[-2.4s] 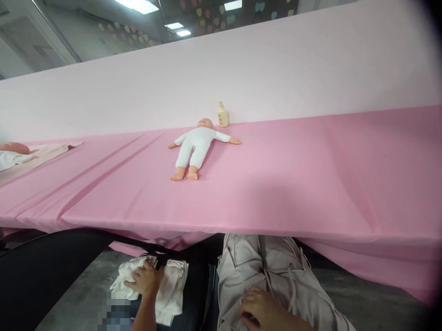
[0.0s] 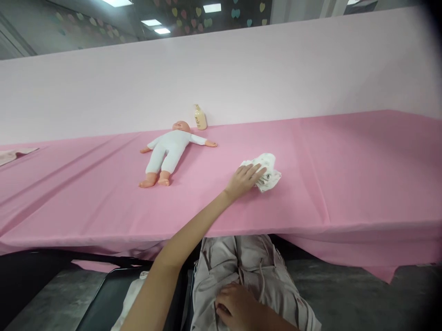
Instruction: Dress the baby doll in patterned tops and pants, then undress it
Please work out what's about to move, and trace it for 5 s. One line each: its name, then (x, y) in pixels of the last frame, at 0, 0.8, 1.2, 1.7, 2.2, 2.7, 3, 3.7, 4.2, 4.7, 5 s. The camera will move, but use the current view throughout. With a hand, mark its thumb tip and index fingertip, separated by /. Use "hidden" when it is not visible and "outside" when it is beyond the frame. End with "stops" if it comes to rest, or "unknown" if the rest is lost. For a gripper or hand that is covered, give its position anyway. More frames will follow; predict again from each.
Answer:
white patterned baby top: (263, 168) (266, 172) (267, 169) (282, 166) (283, 166) (277, 161) (241, 137) (215, 132) (208, 141) (211, 141) (214, 139)
folded leaf-patterned baby pants: (268, 182) (267, 186) (260, 182) (279, 179) (281, 181) (284, 170) stops
left hand: (255, 178)/(264, 169) (257, 186)/(252, 166) (256, 190)/(257, 167) (251, 186)/(257, 177) (250, 185)/(257, 180) (249, 184)/(256, 179) (228, 143)/(228, 137) (215, 117)/(208, 115) (202, 116)/(199, 109) (210, 115)/(209, 114) (210, 120)/(211, 114)
right hand: (219, 312)/(218, 313) (249, 224)/(242, 219) (269, 178)/(268, 161) (290, 175)/(290, 170) (289, 183)/(290, 181) (278, 152)/(278, 154) (241, 111)/(241, 118) (212, 111)/(214, 114) (201, 126)/(202, 121) (206, 121)/(212, 126) (210, 112)/(218, 123)

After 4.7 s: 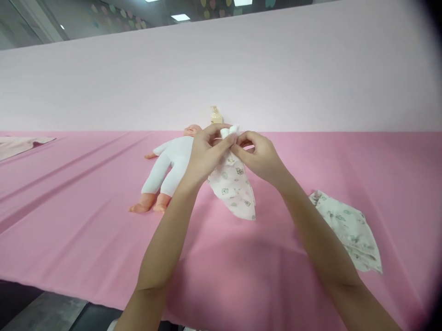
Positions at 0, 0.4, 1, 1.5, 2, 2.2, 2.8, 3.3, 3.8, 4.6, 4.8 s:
white patterned baby top: (232, 177) (238, 173) (241, 166) (238, 176) (235, 172) (237, 171) (246, 197) (252, 216) (245, 184) (244, 178) (243, 176)
left hand: (237, 136)/(235, 134) (235, 142)/(238, 133) (201, 134)/(201, 140) (211, 149)/(211, 141) (179, 142)/(190, 133) (183, 138)/(187, 135) unknown
right hand: (230, 145)/(238, 152) (238, 133)/(247, 148) (270, 113)/(265, 123) (255, 153)/(268, 148) (281, 139)/(278, 135) (288, 136)/(288, 135) unknown

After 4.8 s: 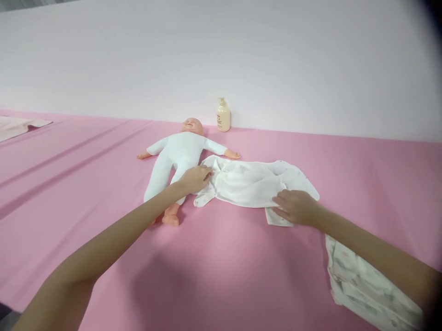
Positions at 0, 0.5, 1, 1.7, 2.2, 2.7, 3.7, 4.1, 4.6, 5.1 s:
baby doll with white cloth body: (182, 153) (182, 153) (182, 153) (182, 153) (179, 153) (177, 152) (252, 183) (249, 179) (246, 182) (249, 178)
white patterned baby top: (250, 183) (248, 187) (250, 191) (247, 194) (194, 203) stops
left hand: (208, 176)/(211, 176) (202, 199)/(212, 190) (197, 203)/(198, 204) (176, 169)/(174, 159) (173, 159)/(167, 158) (173, 163)/(164, 159) (256, 216)/(232, 172) (253, 210)/(236, 175) (248, 205)/(236, 179) (232, 211)/(238, 220)
right hand: (276, 202)/(278, 202) (289, 204)/(285, 210) (282, 220)/(280, 222) (279, 217)/(270, 207) (200, 160)/(199, 163) (183, 150)/(188, 154) (266, 184)/(263, 184) (263, 183)/(262, 182) (254, 172)/(253, 163) (204, 179)/(192, 177)

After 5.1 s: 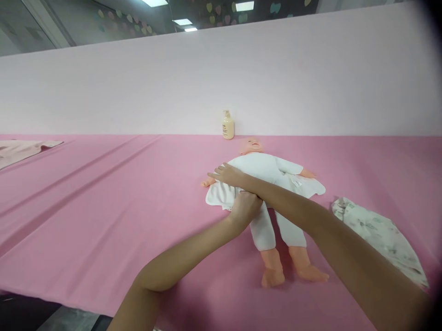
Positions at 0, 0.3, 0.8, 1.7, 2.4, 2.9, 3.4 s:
white patterned baby top: (222, 195) (222, 195) (235, 188) (229, 190) (227, 189) (226, 189) (229, 193)
left hand: (251, 202)/(257, 209) (249, 203)/(253, 209) (229, 168)/(226, 178) (223, 165)/(221, 163) (221, 160)/(221, 135) (228, 163)/(229, 140) (226, 172)/(231, 160)
right hand: (221, 178)/(210, 177) (219, 165)/(219, 163) (239, 147)/(241, 144) (229, 162)/(228, 160) (228, 163)/(229, 162) (231, 166)/(230, 165) (229, 174)/(223, 171)

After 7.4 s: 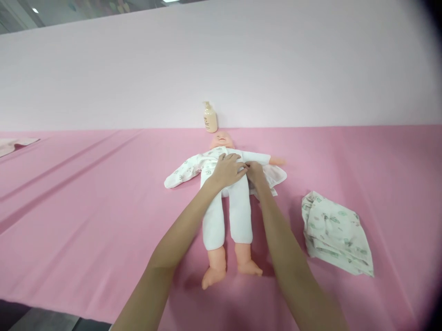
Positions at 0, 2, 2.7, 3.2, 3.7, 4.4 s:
baby doll with white cloth body: (229, 182) (221, 175) (221, 173) (222, 175) (220, 178) (220, 178)
white patterned baby top: (207, 167) (206, 170) (228, 168) (223, 168) (224, 176) (225, 176)
left hand: (245, 168)/(245, 167) (242, 164)/(237, 160) (252, 159)/(253, 151) (252, 157)/(253, 153) (235, 151)/(237, 144) (229, 157)/(229, 152)
right hand: (244, 167)/(241, 171) (258, 151)/(256, 149) (281, 146)/(278, 131) (256, 149)/(251, 139) (230, 168)/(228, 163) (232, 187)/(242, 184)

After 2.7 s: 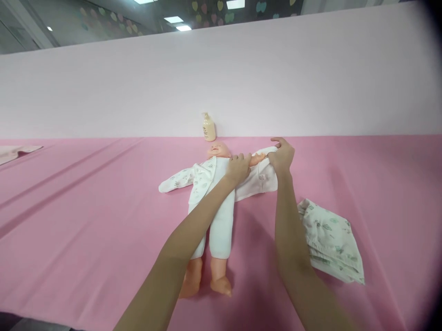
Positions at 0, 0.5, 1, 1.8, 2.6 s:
white patterned baby top: (224, 176) (220, 176) (220, 183) stops
left hand: (247, 167)/(248, 159) (248, 166)/(249, 162) (232, 160)/(233, 153) (226, 165)/(225, 161) (205, 177)/(203, 170)
right hand: (274, 155)/(272, 141) (251, 158)/(247, 149) (225, 177)/(223, 172) (227, 194)/(237, 192) (223, 171)/(229, 176)

